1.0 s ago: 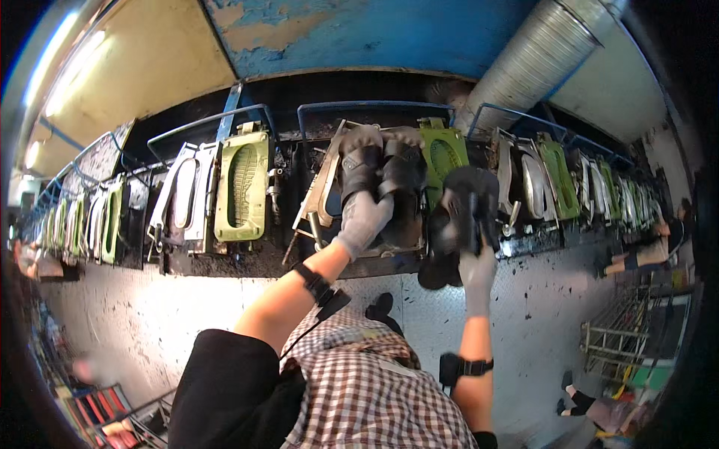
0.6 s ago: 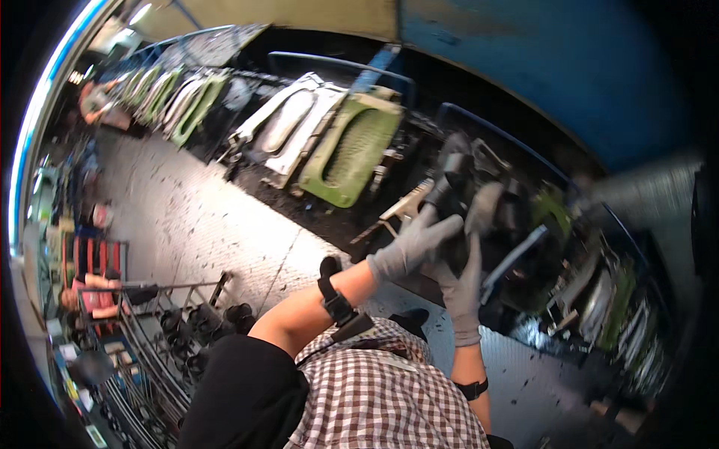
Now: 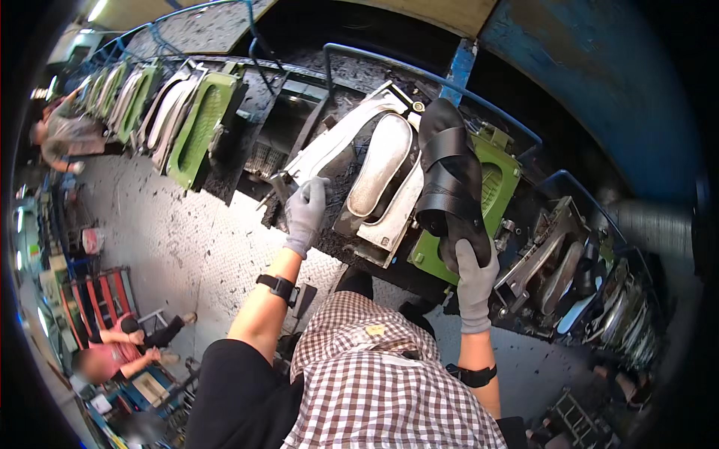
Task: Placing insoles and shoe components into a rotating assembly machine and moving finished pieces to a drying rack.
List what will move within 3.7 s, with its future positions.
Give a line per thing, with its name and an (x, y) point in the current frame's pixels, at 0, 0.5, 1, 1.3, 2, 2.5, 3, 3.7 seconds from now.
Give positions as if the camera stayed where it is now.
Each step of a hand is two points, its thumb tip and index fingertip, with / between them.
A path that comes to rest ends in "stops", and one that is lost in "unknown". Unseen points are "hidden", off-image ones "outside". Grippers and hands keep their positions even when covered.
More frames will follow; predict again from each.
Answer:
black sandal with light blue insole: (452, 180) (448, 144) (363, 178) (362, 190) (381, 167) (410, 175) stops
black sandal with light blue insole: (573, 274) (573, 274) (573, 274) (573, 274) (573, 274) (573, 274) (568, 280) (568, 246)
pair of black sandals: (582, 278) (582, 278) (582, 278) (582, 278) (582, 278) (589, 309) stops
silver metal shoe last: (379, 165) (374, 183) hidden hidden hidden hidden hidden hidden
left hand: (323, 181)/(330, 180) (381, 161)/(388, 168) (330, 174)/(344, 171) (372, 169)/(375, 154) (378, 164)/(367, 142) (565, 306)/(581, 269) (560, 302)/(576, 272) (534, 289)/(530, 266)
right hand: (463, 242)/(468, 228) (449, 176)/(465, 160) (342, 218)/(355, 201) (372, 202)/(393, 194) (454, 215)/(468, 203) (561, 321)/(578, 317) (568, 320)/(571, 307) (557, 282)/(562, 268)

